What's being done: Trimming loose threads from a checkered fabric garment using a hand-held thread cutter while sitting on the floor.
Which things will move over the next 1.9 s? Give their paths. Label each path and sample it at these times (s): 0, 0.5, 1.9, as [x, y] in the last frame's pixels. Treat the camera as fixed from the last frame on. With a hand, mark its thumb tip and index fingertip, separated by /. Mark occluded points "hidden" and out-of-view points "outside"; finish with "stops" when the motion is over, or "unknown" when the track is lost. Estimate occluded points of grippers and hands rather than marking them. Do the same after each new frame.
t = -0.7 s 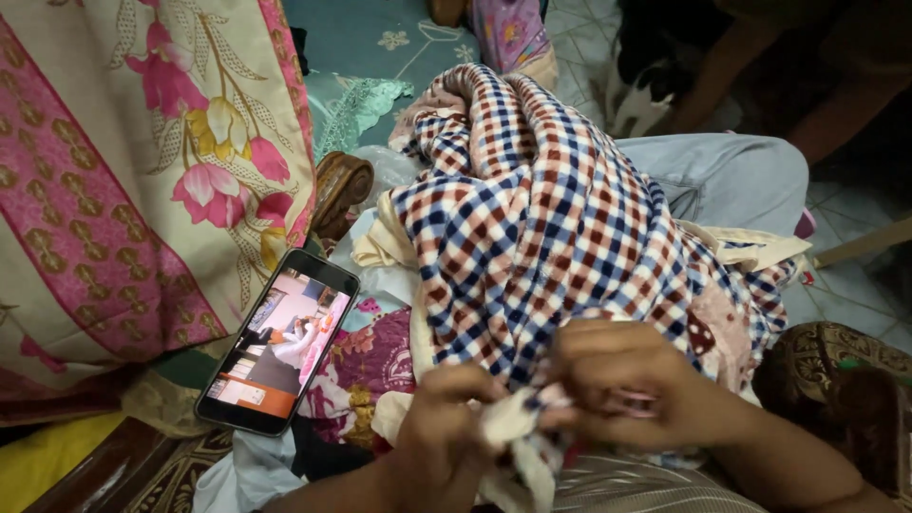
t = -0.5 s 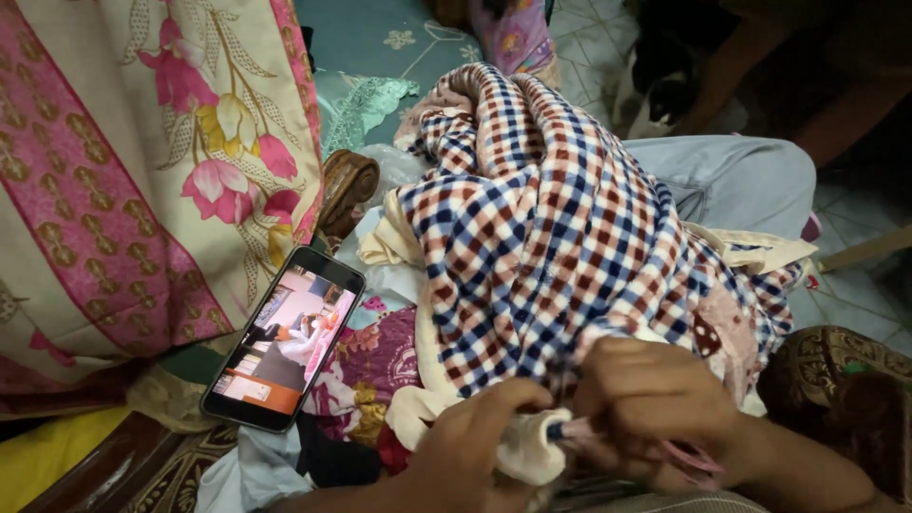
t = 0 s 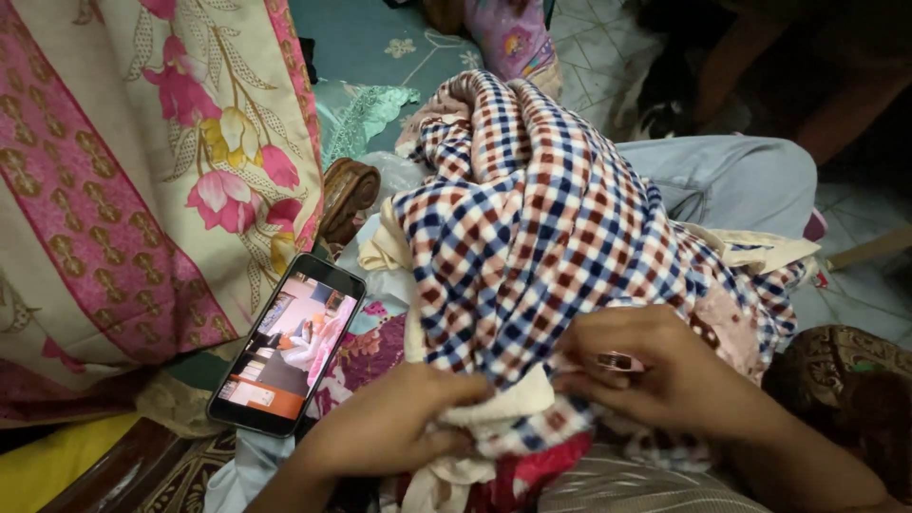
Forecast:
pink thread cutter: [617, 363] [600, 368] [821, 370]
left hand: [449, 451]/[481, 415] [538, 420]/[534, 407] [533, 427]/[544, 409]
right hand: [562, 391]/[586, 389] [556, 402]/[591, 405] [801, 347]/[742, 402]

